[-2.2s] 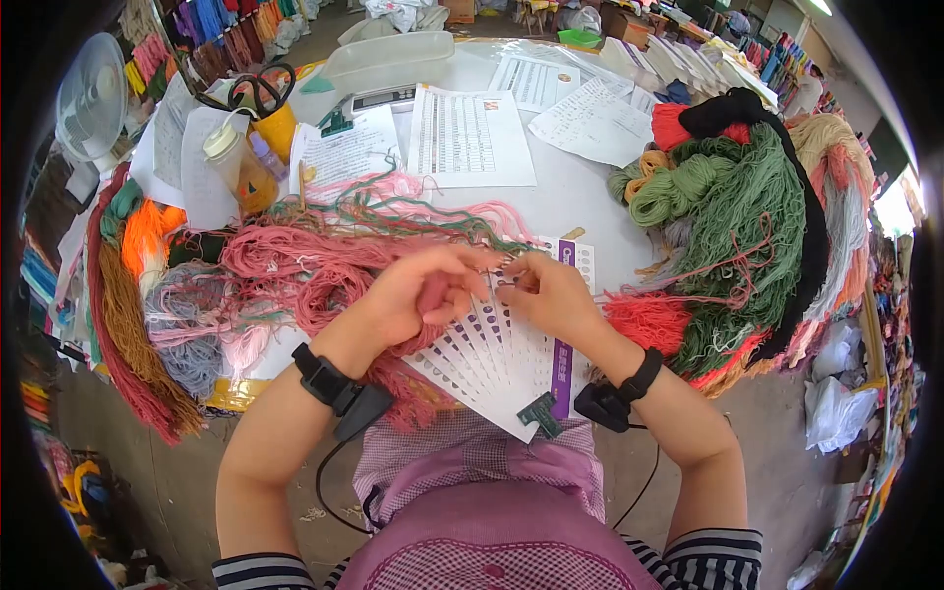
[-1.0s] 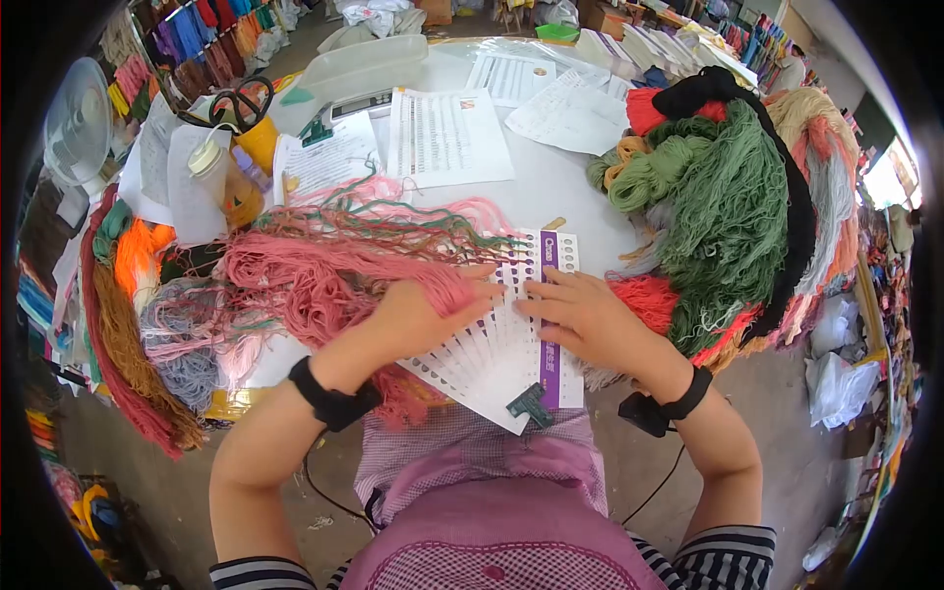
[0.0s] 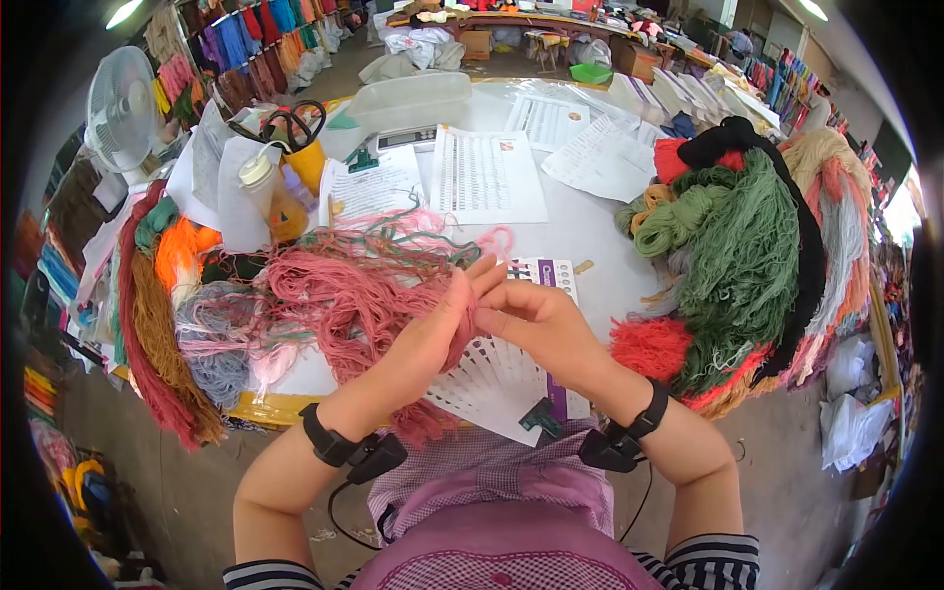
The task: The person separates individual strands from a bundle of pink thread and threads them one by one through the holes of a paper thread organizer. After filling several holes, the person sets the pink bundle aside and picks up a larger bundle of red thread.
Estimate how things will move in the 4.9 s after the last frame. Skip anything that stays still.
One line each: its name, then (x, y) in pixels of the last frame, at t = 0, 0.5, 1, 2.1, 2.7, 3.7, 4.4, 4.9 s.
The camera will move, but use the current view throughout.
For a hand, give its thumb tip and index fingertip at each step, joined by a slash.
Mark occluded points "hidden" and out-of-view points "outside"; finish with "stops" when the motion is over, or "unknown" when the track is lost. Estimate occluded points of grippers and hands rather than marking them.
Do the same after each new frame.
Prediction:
pink thread bundle: (358, 305) (349, 307) (355, 303) (351, 316) (341, 339) (356, 318) (356, 343) (350, 334)
single pink thread strand: hidden hidden hidden (603, 252) hidden (617, 318) (420, 280) hidden
left hand: (447, 265)/(500, 267) (454, 295)/(486, 275) (449, 296)/(476, 295) (213, 247)/(210, 258) (341, 226)/(355, 229) (479, 299)/(482, 300) (339, 237)/(339, 243) (313, 214)/(350, 216)
right hand: (483, 324)/(474, 321) (481, 315)/(473, 317) (481, 315)/(469, 320) (703, 244)/(702, 252) (694, 217)/(690, 212) (502, 312)/(509, 294) (504, 329)/(514, 292) (483, 311)/(487, 286)

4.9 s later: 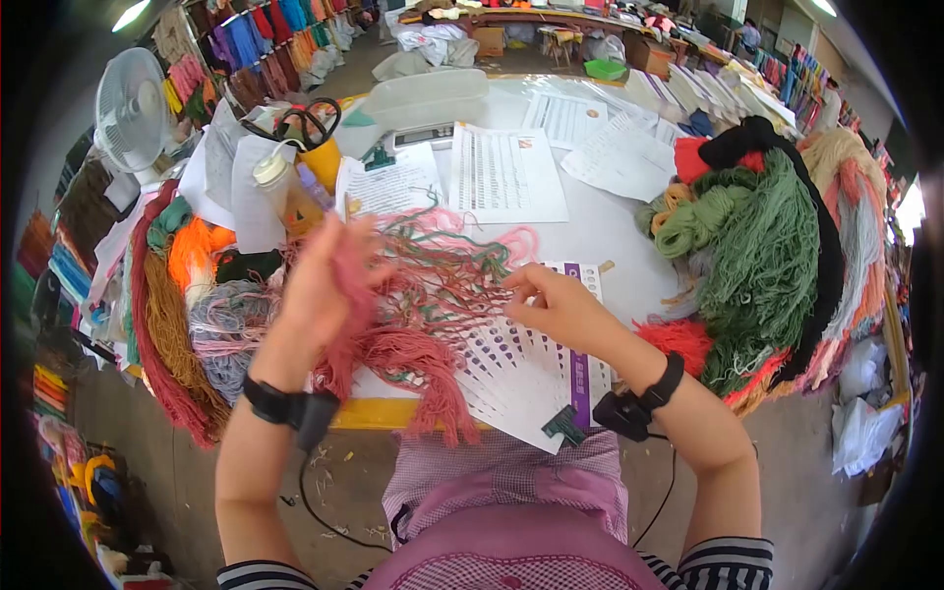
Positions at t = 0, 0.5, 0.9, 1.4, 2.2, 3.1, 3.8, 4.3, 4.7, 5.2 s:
pink thread bundle: (369, 336) (374, 314) (378, 308) (375, 310) (380, 319) (380, 309) (380, 308) (387, 305) (392, 298) (404, 304)
single pink thread strand: hidden hidden hidden hidden (550, 262) (720, 293) (688, 317) (691, 317) (686, 316) hidden
left hand: (330, 215)/(368, 216) (464, 271)/(492, 275) (466, 286)/(482, 274) (466, 288)/(478, 276) (297, 233)/(302, 234) (497, 266)/(506, 283) (526, 296)/(531, 311) (541, 290)/(543, 294) (526, 290)/(528, 294) (526, 279)/(522, 285)
right hand: (505, 313)/(509, 288) (499, 295)/(491, 305) (509, 286)/(501, 299) (496, 306)/(486, 307) (625, 266)/(618, 263) (612, 268)/(609, 268) (548, 308)/(553, 302) (548, 311)/(557, 298) (547, 312)/(557, 296) (552, 275)/(563, 296)

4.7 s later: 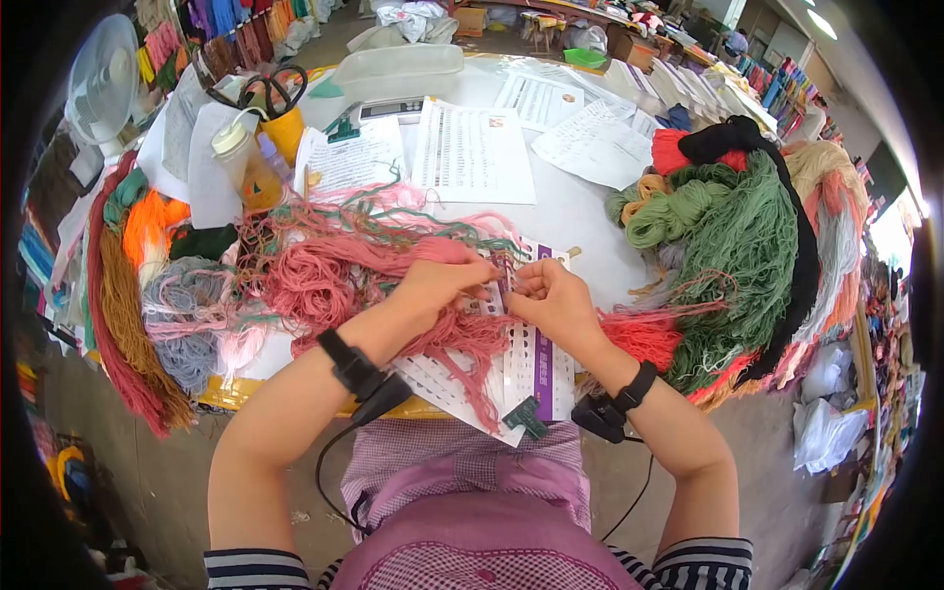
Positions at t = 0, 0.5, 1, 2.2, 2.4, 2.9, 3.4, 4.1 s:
pink thread bundle: (347, 277) (359, 285) (330, 318) (347, 289) (359, 302) (288, 309) (352, 283) (360, 275)
single pink thread strand: hidden hidden hidden hidden (546, 243) (725, 284) (686, 330) (683, 332)
left hand: (489, 274)/(491, 278) (489, 262)/(485, 268) (215, 153)/(219, 157) (436, 236)/(476, 240) (269, 194)/(272, 211) (102, 197)/(121, 186) (510, 278)/(511, 294) (528, 281)/(527, 287)
right hand: (510, 297)/(521, 281) (517, 258)/(528, 282) (522, 297)/(523, 294) (491, 261)/(470, 258) (620, 253)/(610, 261) (896, 251)/(892, 246) (548, 289)/(546, 283) (532, 299)/(546, 282)

